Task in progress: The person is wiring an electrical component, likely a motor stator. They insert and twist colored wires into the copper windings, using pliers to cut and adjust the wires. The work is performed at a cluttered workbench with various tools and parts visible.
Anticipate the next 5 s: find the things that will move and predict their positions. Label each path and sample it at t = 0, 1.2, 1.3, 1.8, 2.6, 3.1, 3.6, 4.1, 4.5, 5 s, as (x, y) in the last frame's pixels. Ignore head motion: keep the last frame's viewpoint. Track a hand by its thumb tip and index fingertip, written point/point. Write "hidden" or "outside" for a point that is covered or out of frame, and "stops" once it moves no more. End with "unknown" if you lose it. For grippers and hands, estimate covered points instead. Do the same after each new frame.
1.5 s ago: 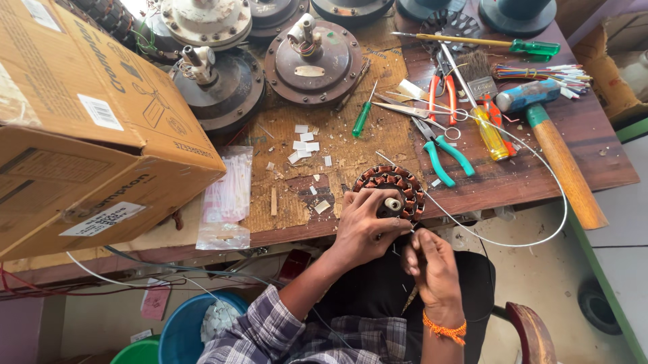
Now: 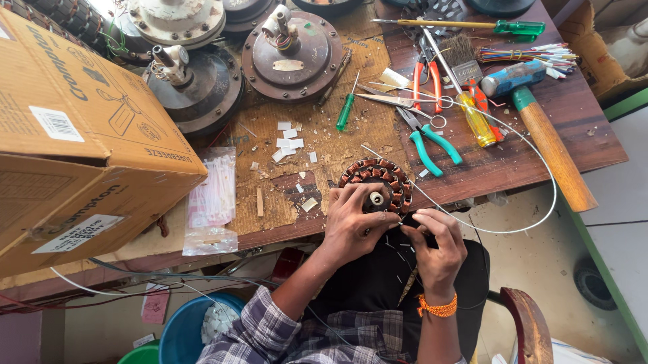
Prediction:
copper-wound motor stator: (376, 189) (339, 195) (343, 193) (358, 186) (337, 190) (360, 203) (359, 206) (334, 184) (342, 172) (342, 172)
left hand: (395, 229)/(399, 219) (328, 239)/(331, 232) (334, 237)/(338, 230) (354, 229)/(358, 222) (325, 235)/(328, 228) (365, 250)/(364, 242) (373, 244)/(377, 217) (328, 203)/(357, 182) (430, 298)/(428, 272) (426, 334)/(428, 332)
right hand: (404, 226)/(417, 216) (349, 237)/(349, 239) (357, 236)/(351, 241) (379, 221)/(375, 221) (353, 236)/(348, 234) (595, 357)/(568, 346) (568, 339)/(564, 340) (563, 339)/(560, 338) (595, 342)/(591, 337) (582, 92)/(580, 88)

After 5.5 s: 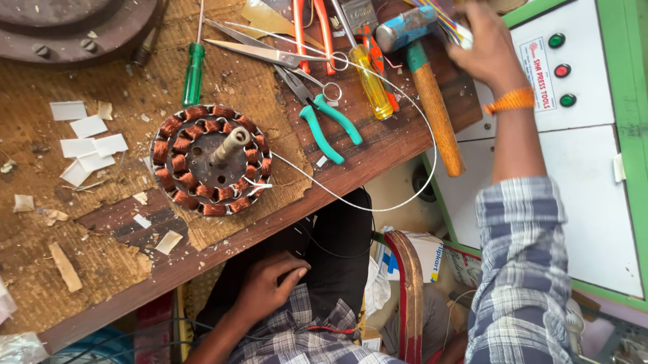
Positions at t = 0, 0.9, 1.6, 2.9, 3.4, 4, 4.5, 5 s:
bundle of colored wires: (446, 20) (379, 279) (449, 286) hidden (233, 209) stops
red, yellow and blue lead wire with white sleeve: hidden (339, 282) outside (270, 323) (260, 300) (257, 310) (250, 309) (246, 308)
left hand: (303, 272)/(305, 267) (337, 295)/(336, 277) outside (247, 335)/(266, 305) (221, 317)/(232, 279) (255, 331)/(256, 307) (251, 331)/(263, 317) (239, 319)/(246, 307)
right hand: (441, 33)/outside (356, 279)/(360, 255) (462, 255)/(453, 252) (300, 311)/(306, 303) (309, 291)/(313, 286) (269, 307)/(267, 300) (282, 327)/(281, 326) (256, 324)/(264, 306)

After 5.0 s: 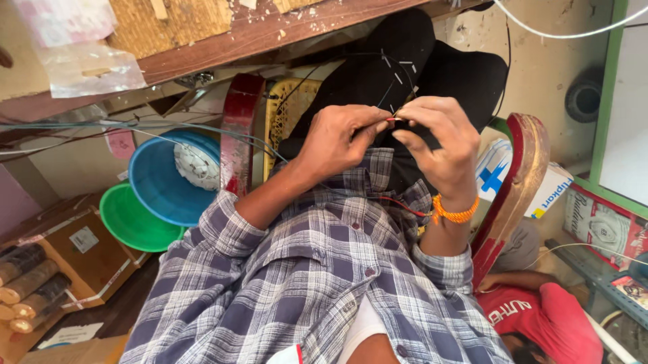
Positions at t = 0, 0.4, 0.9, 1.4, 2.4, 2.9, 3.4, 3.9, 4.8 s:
red, yellow and blue lead wire with white sleeve: (391, 116) (394, 141) (374, 101) (303, 74) hidden hidden hidden hidden hidden
left hand: (381, 125)/(390, 116) (375, 156)/(386, 145) (372, 77)/(373, 69) outside outside outside outside outside outside
right hand: (397, 136)/(412, 118) (412, 147)/(424, 146) outside (380, 7)/outside outside outside outside outside outside

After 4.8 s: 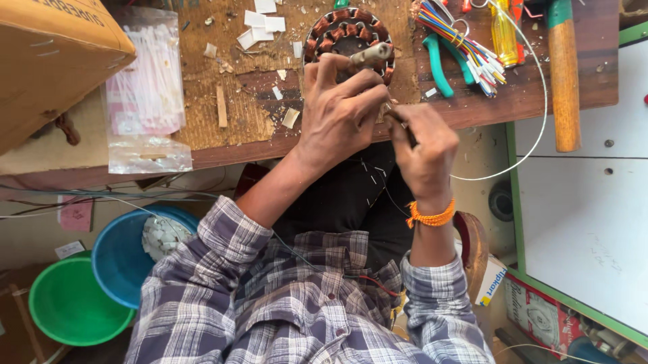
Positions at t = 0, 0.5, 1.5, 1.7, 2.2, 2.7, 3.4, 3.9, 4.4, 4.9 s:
copper-wound motor stator: (348, 51) (349, 49) (339, 55) (336, 55) (328, 50) (325, 48) (314, 45) (313, 29) (307, 24) (304, 23)
red, yellow and blue lead wire with white sleeve: hidden hidden hidden hidden hidden hidden (327, 151) (326, 141) (323, 140) (317, 140)
left hand: (379, 105)/(381, 100) (376, 106)/(385, 99) (377, 101)/(378, 92) (374, 101)/(375, 92) (380, 97)/(375, 88) (380, 94)/(373, 91) (371, 88)/(372, 76) (370, 79)/(365, 67) (362, 79)/(363, 67) (359, 77)/(360, 65)
right hand: (391, 109)/(398, 103) (393, 93)/(401, 90) (387, 108)/(397, 85) (384, 90)/(389, 81) (386, 98)/(394, 85) (392, 90)/(402, 84) (376, 81)/(393, 81) (374, 93)/(387, 74) (364, 58)/(377, 58) (374, 35)/(385, 41)

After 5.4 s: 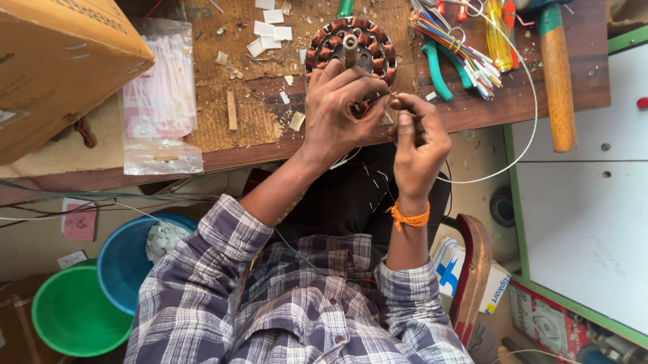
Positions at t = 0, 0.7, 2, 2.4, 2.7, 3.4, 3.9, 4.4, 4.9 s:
red, yellow and blue lead wire with white sleeve: (344, 159) (341, 161) (345, 162) (344, 161) (350, 157) (352, 160) (353, 162) (359, 167) hidden
left hand: (385, 99)/(383, 92) (380, 101)/(378, 93) (372, 99)/(371, 90) (380, 109)/(384, 97) (380, 103)/(380, 93) (384, 109)/(389, 96) (383, 113)/(389, 102) (384, 111)/(386, 104) (385, 102)/(387, 90)
right hand: (404, 110)/(403, 96) (386, 101)/(400, 92) (378, 97)/(390, 91) (392, 109)/(399, 92) (390, 97)/(394, 92) (393, 109)/(406, 95) (401, 115)/(403, 117) (407, 113)/(399, 105) (401, 119)/(417, 97)

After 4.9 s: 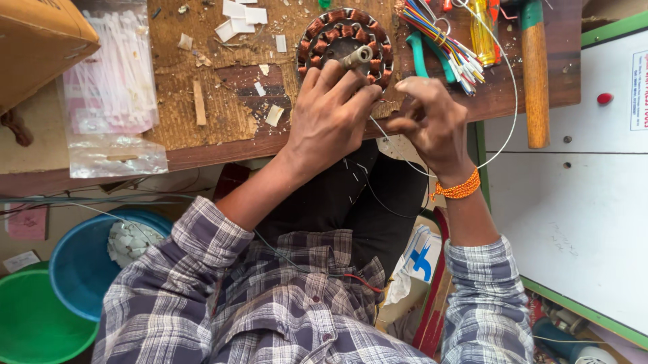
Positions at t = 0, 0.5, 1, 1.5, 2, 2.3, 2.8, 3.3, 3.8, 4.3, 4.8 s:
copper-wound motor stator: (345, 54) (346, 54) (343, 55) (344, 64) (342, 67) (343, 71) (342, 71) (342, 67) (344, 58) (346, 57) (351, 56)
left hand: (372, 101)/(374, 88) (372, 100)/(374, 89) (371, 102)/(373, 88) (364, 108)/(372, 95) (361, 111)/(370, 100) (362, 111)/(372, 102) (362, 114)/(371, 105) (368, 111)/(372, 101) stops
right hand: (387, 118)/(404, 96) (397, 100)/(392, 94) (391, 109)/(398, 92) (395, 106)/(388, 96) (388, 113)/(382, 114) (384, 112)/(385, 103) (383, 113)/(385, 123) (381, 113)/(387, 103) (402, 103)/(390, 92) (392, 109)/(384, 97) (388, 108)/(390, 103)

